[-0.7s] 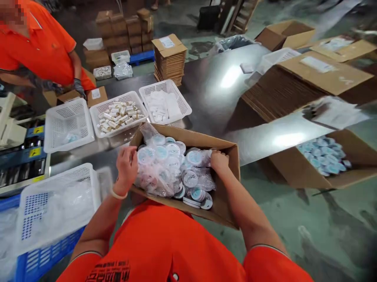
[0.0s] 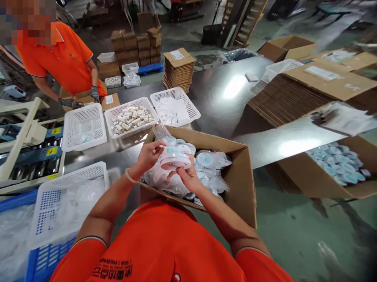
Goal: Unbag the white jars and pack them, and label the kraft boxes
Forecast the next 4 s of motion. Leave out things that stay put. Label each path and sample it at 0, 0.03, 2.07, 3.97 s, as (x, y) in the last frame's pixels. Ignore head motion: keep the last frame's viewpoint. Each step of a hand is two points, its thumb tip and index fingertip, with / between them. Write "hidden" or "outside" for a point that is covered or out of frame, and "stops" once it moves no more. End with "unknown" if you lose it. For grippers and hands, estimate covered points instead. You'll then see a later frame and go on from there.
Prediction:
white round jars with blue label: (175, 161) (173, 161) (99, 145) (104, 137)
clear plastic bag: (165, 167) (162, 166) (98, 145) (106, 137)
left hand: (162, 148)/(166, 148) (162, 149)/(166, 150) (97, 144)/(98, 141) (155, 142)/(160, 141)
right hand: (177, 166)/(177, 158) (176, 164)/(176, 157) (168, 157)/(168, 157) (166, 146)/(170, 138)

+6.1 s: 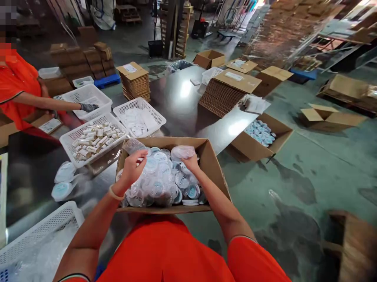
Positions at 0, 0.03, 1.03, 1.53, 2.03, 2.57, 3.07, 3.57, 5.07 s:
white round jars with blue label: hidden hidden (192, 155) (147, 157) (131, 164) (39, 179) (45, 198) (45, 198) hidden
white round jars with blue label: hidden hidden hidden hidden hidden hidden hidden (177, 156) (56, 188)
clear plastic bag: hidden hidden (155, 169) (145, 172) (131, 170) (34, 180) (42, 202) (42, 202) hidden
left hand: (147, 158)/(149, 153) (148, 157)/(150, 153) (136, 163)/(147, 157) (132, 168)/(142, 158) (128, 168)/(134, 151) (25, 181)/(26, 173) (100, 170)/(103, 170) (121, 174)/(130, 175) (53, 181)/(53, 182)
right hand: (177, 155)/(177, 154) (176, 156)/(176, 154) (190, 154)/(192, 153) (152, 162)/(149, 152) (140, 162)/(135, 153) (143, 162)/(148, 160) (163, 152)/(162, 152) (175, 155)/(178, 153) (142, 145)/(145, 143)

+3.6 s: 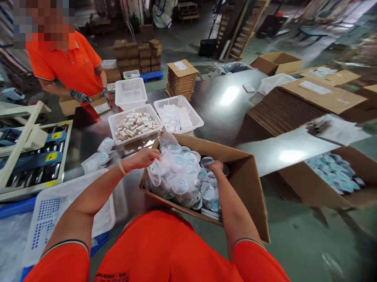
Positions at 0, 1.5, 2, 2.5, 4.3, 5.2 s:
white round jars with blue label: (207, 163) (99, 156) (91, 150) stops
clear plastic bag: hidden hidden (168, 145) (167, 142) (119, 158) (115, 158)
left hand: (153, 161)/(159, 165) (99, 150)/(99, 150) (166, 135)/(169, 140) (172, 137)/(166, 146) (123, 149)/(124, 147) (172, 157)/(174, 156)
right hand: (205, 162)/(209, 160) (176, 141)/(178, 140) (207, 150)/(204, 152) (195, 153)/(196, 154) (188, 155)/(190, 155) (217, 168)/(220, 166)

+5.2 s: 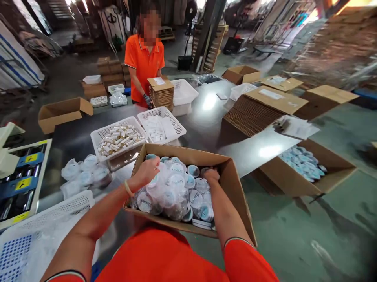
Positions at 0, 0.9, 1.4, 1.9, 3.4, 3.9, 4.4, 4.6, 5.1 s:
white round jars with blue label: (206, 172) (170, 165) (150, 170) (113, 160) hidden hidden hidden hidden hidden
white round jars with blue label: hidden hidden hidden hidden hidden (193, 171) (172, 175) (164, 175) (163, 175)
clear plastic bag: (162, 180) (150, 175) (149, 175) (111, 158) hidden hidden hidden hidden hidden
clear plastic bag: hidden hidden hidden hidden (170, 182) (162, 182) (165, 182) (161, 185) (160, 184)
left hand: (156, 169)/(157, 167) (143, 173)/(153, 165) (141, 174)/(151, 166) (97, 160)/(105, 145) (165, 184)/(166, 173) (153, 174)/(156, 174) (153, 179)/(164, 175) (151, 182)/(162, 171) (152, 183)/(162, 170)
right hand: (203, 173)/(205, 171) (162, 171)/(161, 166) (154, 174)/(153, 170) (142, 165)/(141, 160) (168, 165)/(169, 170) (189, 164)/(193, 166) (171, 181)/(168, 170) (163, 180)/(162, 169) (165, 182)/(164, 174)

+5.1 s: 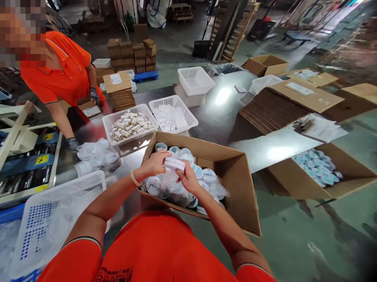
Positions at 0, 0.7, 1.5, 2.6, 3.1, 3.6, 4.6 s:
white round jars with blue label: (174, 164) (134, 146) (96, 148) hidden hidden hidden hidden
white round jars with blue label: hidden hidden hidden (207, 176) (184, 165) (174, 166) (167, 170)
clear plastic bag: (171, 172) (133, 144) (96, 146) hidden hidden hidden hidden
clear plastic bag: hidden hidden hidden (171, 170) (177, 171) (170, 173) (165, 177)
left hand: (163, 170)/(174, 158) (122, 144)/(128, 135) (96, 150)/(97, 144) (165, 159)/(167, 159) (167, 174)/(175, 163) (162, 178)/(171, 160) (161, 179)/(167, 159)
right hand: (176, 170)/(176, 163) (157, 157)/(153, 148) (173, 171)/(177, 162) (203, 167)/(208, 166) (189, 168)/(186, 160) (177, 171)/(174, 166) (168, 173)/(170, 161)

